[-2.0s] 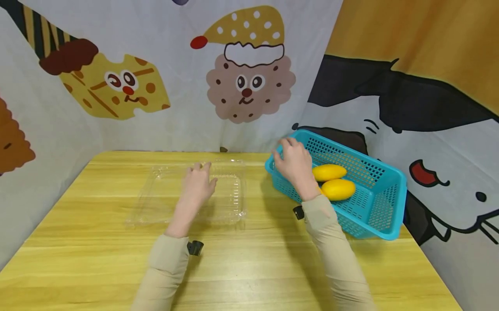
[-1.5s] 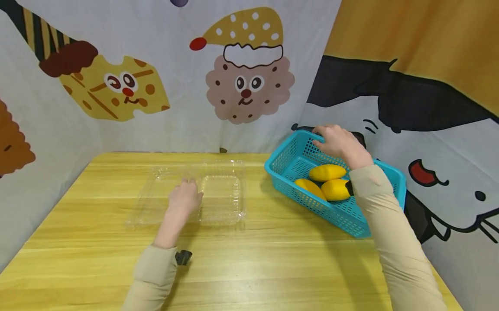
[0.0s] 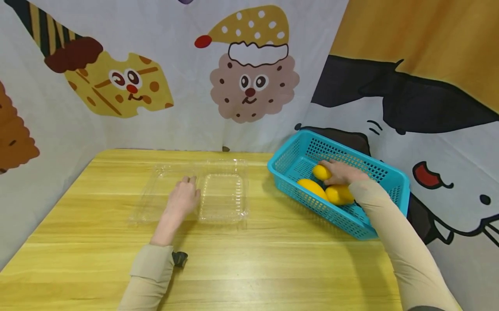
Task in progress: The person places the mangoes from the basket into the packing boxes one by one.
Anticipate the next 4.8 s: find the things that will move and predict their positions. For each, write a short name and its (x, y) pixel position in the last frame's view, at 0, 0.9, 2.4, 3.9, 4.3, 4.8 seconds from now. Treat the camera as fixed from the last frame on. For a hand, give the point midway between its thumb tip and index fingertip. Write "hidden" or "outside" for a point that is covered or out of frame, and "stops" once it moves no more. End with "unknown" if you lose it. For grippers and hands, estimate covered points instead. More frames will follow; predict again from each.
yellow mango: (327, 174) (310, 143) (224, 176) (212, 183) stops
right hand: (323, 172) (306, 142) (220, 172) (224, 162) (249, 147) (295, 151)

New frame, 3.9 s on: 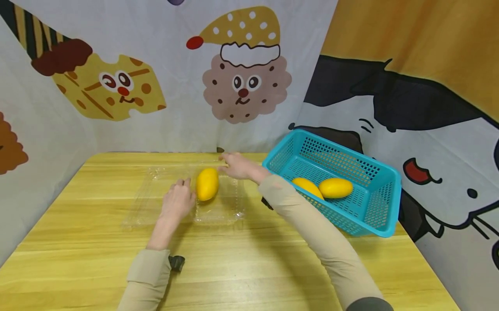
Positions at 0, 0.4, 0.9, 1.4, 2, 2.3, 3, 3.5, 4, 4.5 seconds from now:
yellow mango: (335, 188) (335, 188) (335, 188) (335, 188) (332, 189) (331, 188) (325, 181) (315, 162) (289, 150) (251, 153)
right hand: (218, 163) (243, 147) (289, 150) (322, 177) (330, 194) (332, 194) (325, 186) (314, 165) (286, 153) (249, 153)

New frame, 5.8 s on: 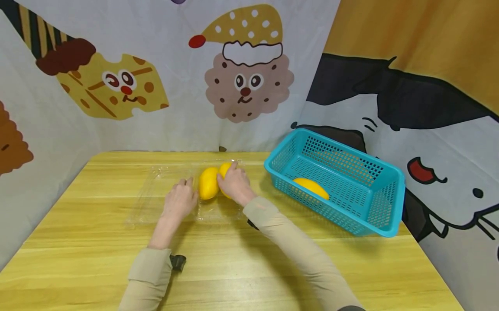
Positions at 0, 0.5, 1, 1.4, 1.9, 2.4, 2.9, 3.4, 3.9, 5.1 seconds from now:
yellow mango: (311, 188) (311, 188) (311, 188) (311, 188) (311, 188) (311, 188) (312, 188) (311, 185) (302, 172) (226, 188)
right hand: (228, 167) (228, 172) (234, 172) (244, 165) (273, 159) (294, 176) (300, 184) (303, 181) (292, 171) (221, 188)

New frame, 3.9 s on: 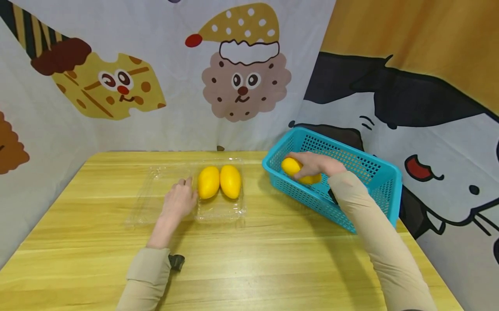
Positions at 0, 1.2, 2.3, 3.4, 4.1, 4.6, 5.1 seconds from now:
yellow mango: (300, 171) (224, 187) (217, 205) stops
clear plastic clamshell box: (193, 193) (193, 193) (193, 193) (193, 192) (193, 190) (201, 187) (217, 186)
left hand: (193, 185) (194, 184) (193, 182) (139, 195) (133, 189) (149, 155) (191, 163)
right hand: (290, 170) (219, 187) (215, 198) (243, 179) (243, 179) (244, 179) (245, 175)

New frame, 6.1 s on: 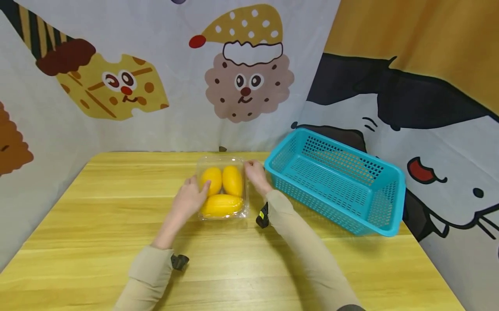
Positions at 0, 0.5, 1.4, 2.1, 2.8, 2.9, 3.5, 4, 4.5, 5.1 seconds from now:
right hand: (246, 163) (242, 166) (243, 166) (243, 166) (246, 168) (248, 169) (248, 194) (245, 217) stops

